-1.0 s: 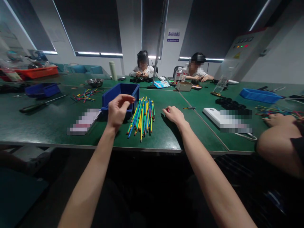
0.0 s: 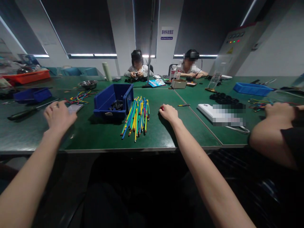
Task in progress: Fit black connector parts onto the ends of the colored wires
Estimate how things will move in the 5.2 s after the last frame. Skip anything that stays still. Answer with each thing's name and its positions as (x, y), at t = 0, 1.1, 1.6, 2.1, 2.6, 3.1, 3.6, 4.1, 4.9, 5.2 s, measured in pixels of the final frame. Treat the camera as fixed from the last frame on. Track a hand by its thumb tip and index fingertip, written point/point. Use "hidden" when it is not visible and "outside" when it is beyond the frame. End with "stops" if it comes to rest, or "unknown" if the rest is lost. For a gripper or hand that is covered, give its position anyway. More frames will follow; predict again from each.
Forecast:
pink phone: (73, 110) (64, 114) stops
red wire with black connector: (161, 108) hidden hidden hidden (181, 103) (183, 103) (184, 105) stops
red wire: hidden hidden hidden hidden hidden hidden hidden (148, 109) (148, 99) (154, 100)
left hand: (79, 111)/(67, 103) (119, 115)/(119, 120) (123, 112)/(126, 111) (120, 114)/(124, 113) (120, 113)/(123, 112) (121, 113)/(125, 112) (119, 115)/(125, 111) (121, 112)/(122, 109) (112, 101)/(112, 100) (127, 93)/(128, 88)
right hand: (161, 110)/(161, 110) (176, 107)/(182, 108) (174, 107)/(181, 108) (179, 105)/(184, 106) (182, 106)/(182, 105) (186, 106)/(186, 104) (186, 107)/(187, 105) (153, 106)/(151, 103) (156, 102)/(156, 105) (161, 99)/(162, 101)

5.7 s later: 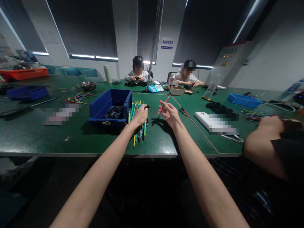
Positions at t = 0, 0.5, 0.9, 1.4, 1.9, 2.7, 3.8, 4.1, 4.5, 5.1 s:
red wire: (164, 104) (158, 107) (153, 110) (154, 111) (154, 110) (155, 112) stops
right hand: (164, 104)/(165, 105) (159, 111)/(158, 106) (155, 112)/(154, 112) (154, 112)/(151, 111) (156, 111)/(154, 111) (155, 115)/(152, 109) (153, 113)/(151, 111) (154, 113)/(151, 112) (153, 112)/(151, 112) (156, 112)/(152, 113)

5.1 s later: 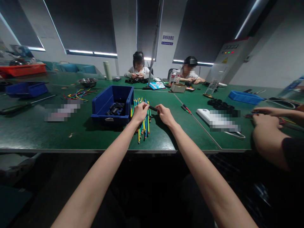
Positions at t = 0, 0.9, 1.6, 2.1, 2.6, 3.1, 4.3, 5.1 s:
right hand: (159, 109)/(155, 109) (159, 108)/(152, 107) (159, 109)/(154, 109) (155, 111)/(153, 109) (154, 109)/(153, 110) (154, 113)/(153, 113) (156, 112)/(153, 107) (159, 107)/(158, 102)

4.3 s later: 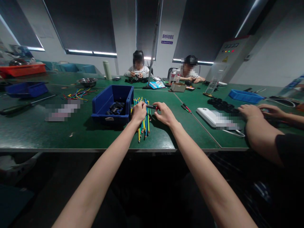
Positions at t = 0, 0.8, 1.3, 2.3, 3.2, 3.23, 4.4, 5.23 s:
red wire: (157, 108) (160, 105) (164, 106) (161, 112) (163, 111) (163, 111) (198, 122) (197, 121)
black connector sleeve: (151, 107) (155, 103) (161, 103) (156, 111) (157, 110) (158, 110) (193, 117) (193, 116)
left hand: (145, 104)/(147, 107) (145, 105)/(147, 107) (146, 111)/(149, 112) stops
right hand: (156, 111)/(153, 106) (159, 106)/(158, 101) (164, 105)/(163, 105) (162, 112)/(161, 111) (164, 112)/(161, 110) (165, 112)/(162, 109) (199, 121)/(198, 121) (198, 121)/(198, 120)

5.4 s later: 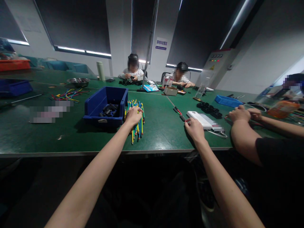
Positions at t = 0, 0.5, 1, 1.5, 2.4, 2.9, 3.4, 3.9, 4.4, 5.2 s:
left hand: (140, 112)/(143, 113) (140, 113)/(143, 113) (137, 112)/(139, 108) (139, 115)/(140, 112) (147, 118)/(143, 113) (145, 117)/(143, 111) (143, 115)/(142, 112) (143, 115)/(142, 113) (142, 115)/(142, 113) (140, 114)/(142, 112)
right hand: (187, 123)/(187, 122) (187, 123)/(186, 120) (161, 116)/(161, 114) (144, 114)/(145, 108) (147, 115)/(147, 111) (148, 115)/(147, 113) (144, 115)/(144, 114) (143, 117)/(145, 118) (143, 119)/(145, 120) (142, 123)/(144, 119)

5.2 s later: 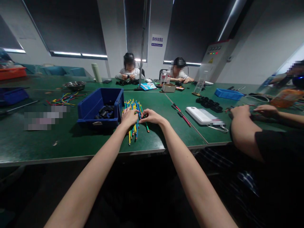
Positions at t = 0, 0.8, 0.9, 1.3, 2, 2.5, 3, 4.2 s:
right hand: (139, 123)/(142, 118) (141, 116)/(143, 112) (141, 116)/(144, 112) (140, 118)/(144, 112) (140, 118)/(143, 114) (141, 118)/(143, 114) (141, 118)/(141, 114) (139, 117)/(139, 115)

